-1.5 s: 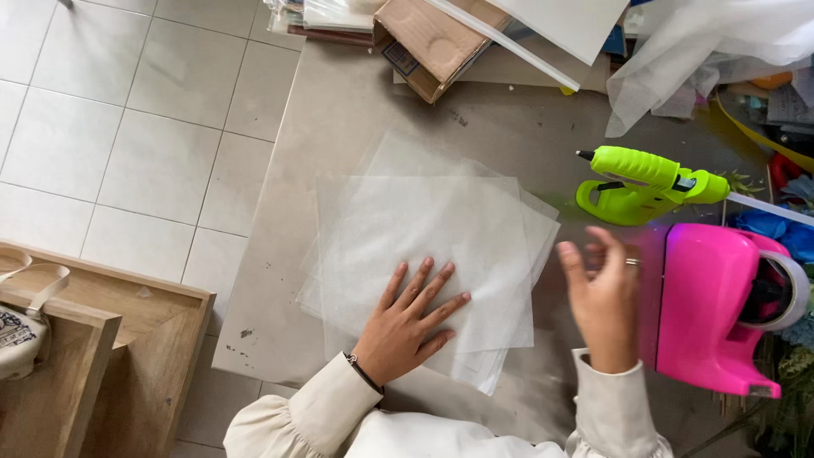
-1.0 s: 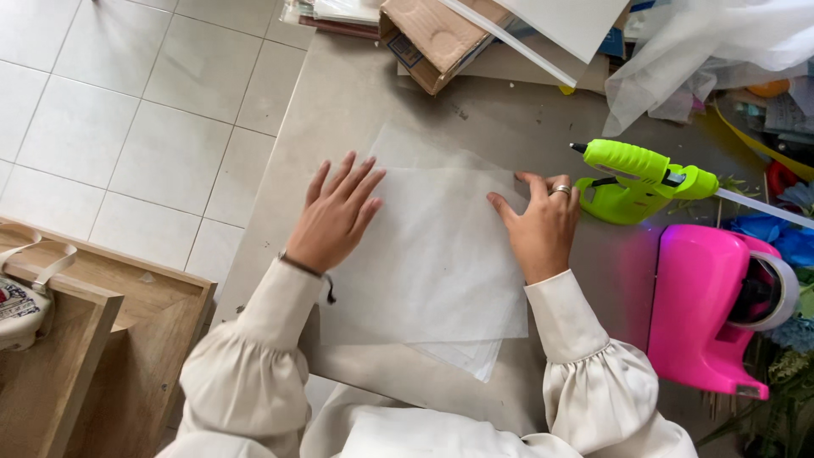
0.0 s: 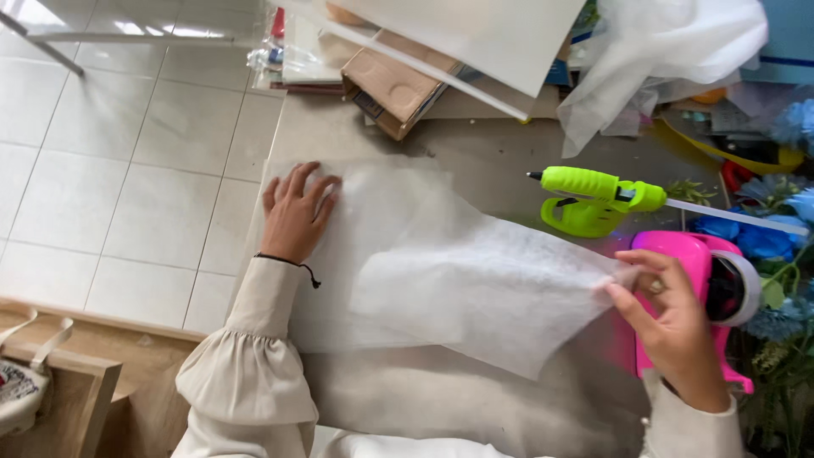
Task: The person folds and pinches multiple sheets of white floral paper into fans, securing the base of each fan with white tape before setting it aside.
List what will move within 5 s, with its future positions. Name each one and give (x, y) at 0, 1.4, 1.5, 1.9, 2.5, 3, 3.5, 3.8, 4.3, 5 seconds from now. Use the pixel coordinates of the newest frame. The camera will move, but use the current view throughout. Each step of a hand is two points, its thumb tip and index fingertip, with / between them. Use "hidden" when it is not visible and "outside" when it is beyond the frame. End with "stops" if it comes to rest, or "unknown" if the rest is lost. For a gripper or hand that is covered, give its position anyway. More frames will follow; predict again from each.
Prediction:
white floral paper sheet: (496, 290) (485, 368) (478, 377) (526, 367) (483, 382) (466, 373) (469, 357) (468, 349) (467, 347) (500, 329)
left hand: (335, 194)/(340, 181) (452, 427)/(458, 427) (451, 426)/(453, 423) (465, 342)/(472, 338) (424, 446)/(436, 438) (427, 370)/(429, 364) (437, 397)/(436, 409) (447, 376)/(446, 395) (446, 370)/(440, 405) (466, 353)/(461, 367)
right hand: (611, 288)/(619, 256) (547, 447)/(525, 431) (531, 447)/(521, 441) (603, 388)/(603, 379) outside (543, 412)/(542, 413) (555, 379)/(558, 388) (558, 374)/(561, 383) (536, 374)/(553, 349) (483, 364)/(487, 322)

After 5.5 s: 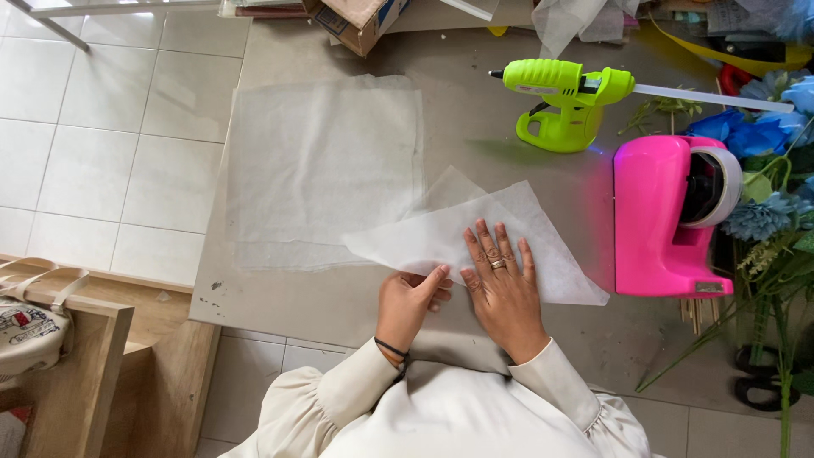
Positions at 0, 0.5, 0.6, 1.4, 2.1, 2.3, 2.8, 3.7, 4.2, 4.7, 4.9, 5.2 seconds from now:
white floral paper sheet: (473, 242) (471, 238) (470, 249) (446, 242) (445, 240) (467, 230) (434, 245) (406, 217) (398, 227) (412, 275) (412, 273) (419, 269)
left hand: (451, 266)/(447, 283) (451, 258)/(436, 299) (452, 264)/(436, 305) (478, 261)/(466, 259) (482, 256)/(468, 246) (498, 286)/(478, 277) (479, 277)/(459, 272) (439, 240)/(437, 241) (342, 194)/(343, 179) (460, 257)/(469, 251) (456, 245)/(462, 252) (457, 236)/(468, 244)
right hand: (463, 273)/(464, 232) (477, 299)/(457, 308) (474, 284)/(460, 303) (484, 302)/(498, 319) (496, 283)/(500, 275) (507, 283)/(506, 281) (489, 286)/(489, 277) (442, 266)/(447, 250) (460, 250)/(457, 247) (464, 257)/(462, 252) (466, 253)/(464, 244) (470, 248)/(466, 237)

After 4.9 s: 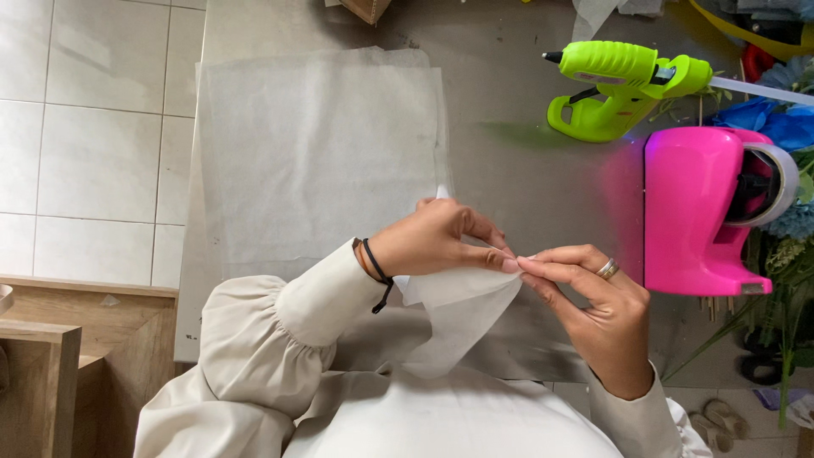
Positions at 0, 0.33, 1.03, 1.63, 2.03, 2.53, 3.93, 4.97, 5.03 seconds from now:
white floral paper sheet: (460, 299) (465, 293) (465, 296) (456, 297) (566, 198) (520, 209) (453, 197) (454, 221) (451, 223)
left hand: (516, 268)/(510, 269) (510, 255)/(514, 258) (516, 273)/(514, 267) (507, 267)/(499, 263) (390, 148)/(401, 117) (515, 267)/(520, 271) (467, 246)/(461, 250) (449, 250)/(450, 269) (452, 249)/(451, 266)
right hand: (526, 277)/(524, 266) (528, 270)/(524, 258) (524, 266)/(522, 262) (509, 269)/(511, 263) (605, 242)/(617, 246) (522, 263)/(526, 274) (486, 249)/(496, 242) (474, 247)/(477, 254) (473, 249)/(476, 253)

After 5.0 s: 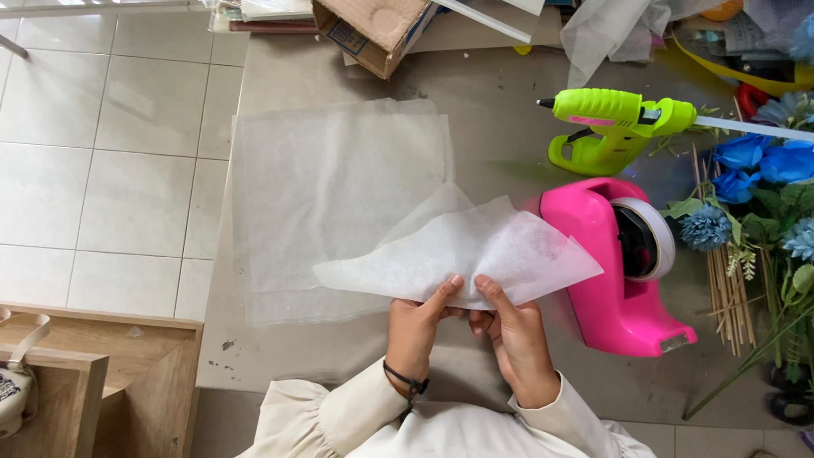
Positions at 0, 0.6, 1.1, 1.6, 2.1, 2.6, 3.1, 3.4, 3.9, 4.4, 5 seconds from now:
white floral paper sheet: (458, 254) (442, 250) (430, 259) (427, 259) (428, 256) (419, 250) (427, 247) (436, 240) (444, 242) (449, 238) (451, 234)
left hand: (459, 279)/(459, 295) (463, 277)/(461, 269) (470, 276)/(462, 255) (468, 275)/(460, 257) (468, 272)/(451, 248) (469, 264)/(468, 254) (483, 262)/(470, 245) (490, 274)/(470, 254) (491, 270)/(469, 243) (499, 276)/(475, 241) (502, 286)/(464, 246)
right hand: (480, 280)/(483, 284) (468, 297)/(473, 289) (491, 279)/(498, 272) (481, 284)/(485, 279) (474, 288)/(477, 283) (474, 281)/(479, 273) (480, 276)/(482, 268) (487, 273)/(491, 266) (491, 264)/(496, 261) stops

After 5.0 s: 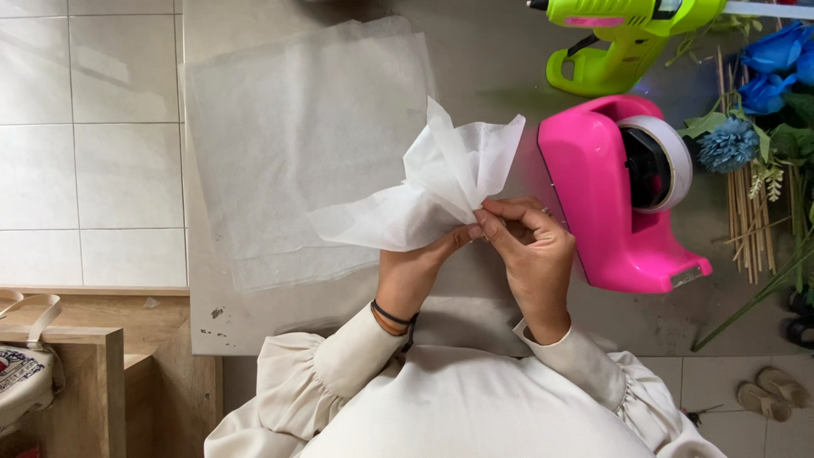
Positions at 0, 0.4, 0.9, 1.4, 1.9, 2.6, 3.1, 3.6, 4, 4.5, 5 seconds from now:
white floral paper sheet: (435, 181) (429, 186) (427, 181) (424, 182) (400, 203) (463, 263) (459, 262) (460, 254) (533, 148) (485, 162) (458, 270)
left hand: (493, 233)/(451, 192) (488, 226)/(442, 182) (483, 223)/(442, 184) (475, 218)/(465, 200) (400, 182)/(359, 153) (504, 229)/(490, 218) (505, 221)/(466, 228) (481, 221)/(461, 218) (489, 282)/(515, 232) (366, 113)/(339, 72) (507, 240)/(500, 216)
right hand: (480, 212)/(486, 206) (471, 218)/(478, 212) (466, 229)/(473, 212) (461, 235)/(467, 224) (483, 217)/(487, 209) (511, 219)/(502, 210) (519, 210)/(496, 199) (514, 219)/(514, 205) (596, 179)/(606, 171) (517, 211)/(519, 215) (510, 225)/(506, 232)

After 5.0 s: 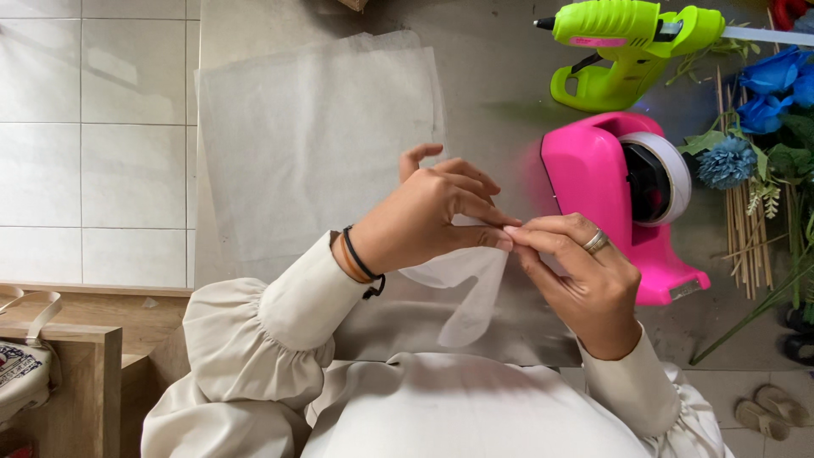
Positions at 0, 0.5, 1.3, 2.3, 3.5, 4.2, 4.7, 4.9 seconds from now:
white floral paper sheet: (464, 274) (439, 286) (473, 256) (520, 239) (508, 275) (496, 270) (492, 271) (488, 276)
small piece of tape: hidden hidden hidden (684, 289) (664, 297) (655, 300) (531, 249) (512, 223)
left hand: (513, 245)/(507, 223) (487, 265)/(481, 260) (521, 224)/(513, 218) (525, 203)/(519, 204) (527, 225)/(518, 234) (520, 222)/(510, 232) (518, 218)/(513, 218) (514, 220)/(513, 219)
right hand: (517, 231)/(513, 237) (547, 237)/(535, 225) (534, 214)/(530, 208) (690, 296)/(688, 312) (679, 308)/(678, 324) (664, 313)/(657, 319) (542, 251)/(540, 253) (514, 224)/(514, 229)

